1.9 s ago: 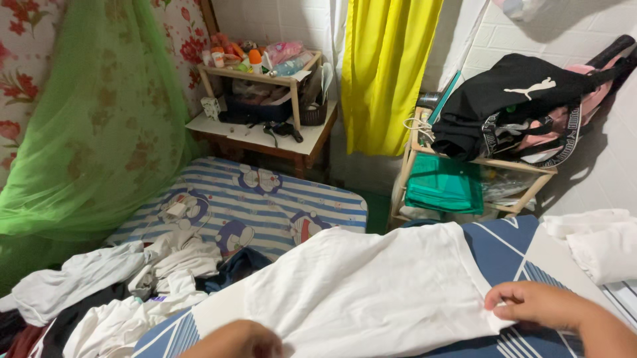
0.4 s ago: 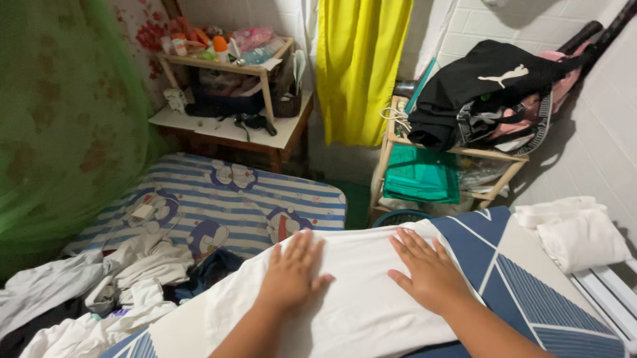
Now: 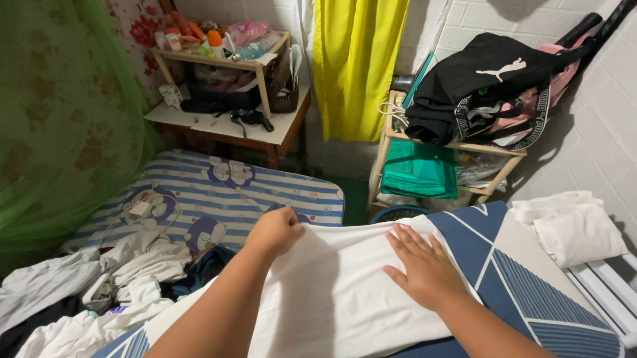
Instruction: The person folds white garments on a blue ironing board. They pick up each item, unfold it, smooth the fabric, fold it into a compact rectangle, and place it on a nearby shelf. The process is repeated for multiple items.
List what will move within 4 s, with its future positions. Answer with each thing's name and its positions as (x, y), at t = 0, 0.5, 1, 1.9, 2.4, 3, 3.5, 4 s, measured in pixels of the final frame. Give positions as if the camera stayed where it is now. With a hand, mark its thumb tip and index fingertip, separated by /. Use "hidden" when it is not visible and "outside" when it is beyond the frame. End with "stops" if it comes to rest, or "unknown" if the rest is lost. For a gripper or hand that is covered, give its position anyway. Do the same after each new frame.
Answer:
white T-shirt: (348, 293) (343, 293) (345, 290) (334, 288) (346, 291) (341, 292) (335, 286) (347, 188)
left hand: (300, 231)/(292, 226) (304, 244)/(294, 228) (284, 249)/(277, 204) (235, 277)/(224, 271) (238, 281)/(232, 277) (233, 288)/(230, 272) (207, 262)/(209, 265) (184, 241)/(186, 226)
right hand: (386, 269)/(388, 232) (386, 269)/(388, 231) (385, 267)/(387, 230) (390, 263)/(391, 232) (429, 218)/(419, 195) (422, 224)/(419, 217) (424, 218)/(423, 211) (496, 186)/(487, 161)

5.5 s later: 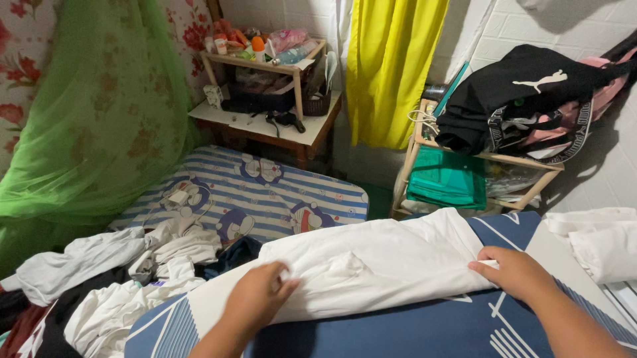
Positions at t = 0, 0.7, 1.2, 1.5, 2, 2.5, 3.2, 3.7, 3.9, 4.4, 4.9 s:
white T-shirt: (378, 264) (374, 259) (373, 257) (370, 263) (369, 265) (366, 265) (381, 262) (410, 253) stops
left hand: (296, 284)/(285, 276) (331, 262)/(320, 254) (355, 307)/(344, 261) (314, 322)/(303, 267) (257, 335)/(272, 298) (255, 322)/(259, 307) (279, 302)/(282, 278) (330, 278)/(328, 255) (341, 253)/(340, 217) (355, 237)/(350, 230) (358, 273)/(361, 232)
right hand: (471, 266)/(479, 265) (465, 257)/(481, 250) (406, 294)/(407, 252) (451, 285)/(448, 246) (464, 280)/(474, 242) (453, 285)/(470, 242) (309, 332)/(308, 268) (373, 263)/(380, 234) (375, 280)/(377, 246) (381, 279)/(389, 255) (358, 298)/(361, 258)

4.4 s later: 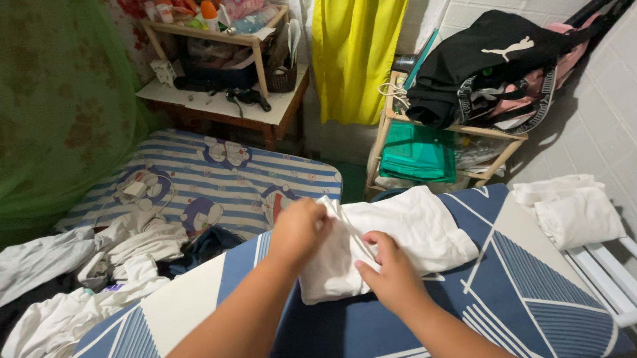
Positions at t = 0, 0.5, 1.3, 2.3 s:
white T-shirt: (386, 239) (387, 240) (366, 249) (388, 257)
left hand: (330, 224)/(325, 216) (335, 261)/(336, 218) (279, 226)/(272, 220) (372, 247)/(370, 232)
right hand: (359, 266)/(366, 240) (336, 288)/(337, 246) (300, 324)/(285, 307) (391, 306)/(390, 288)

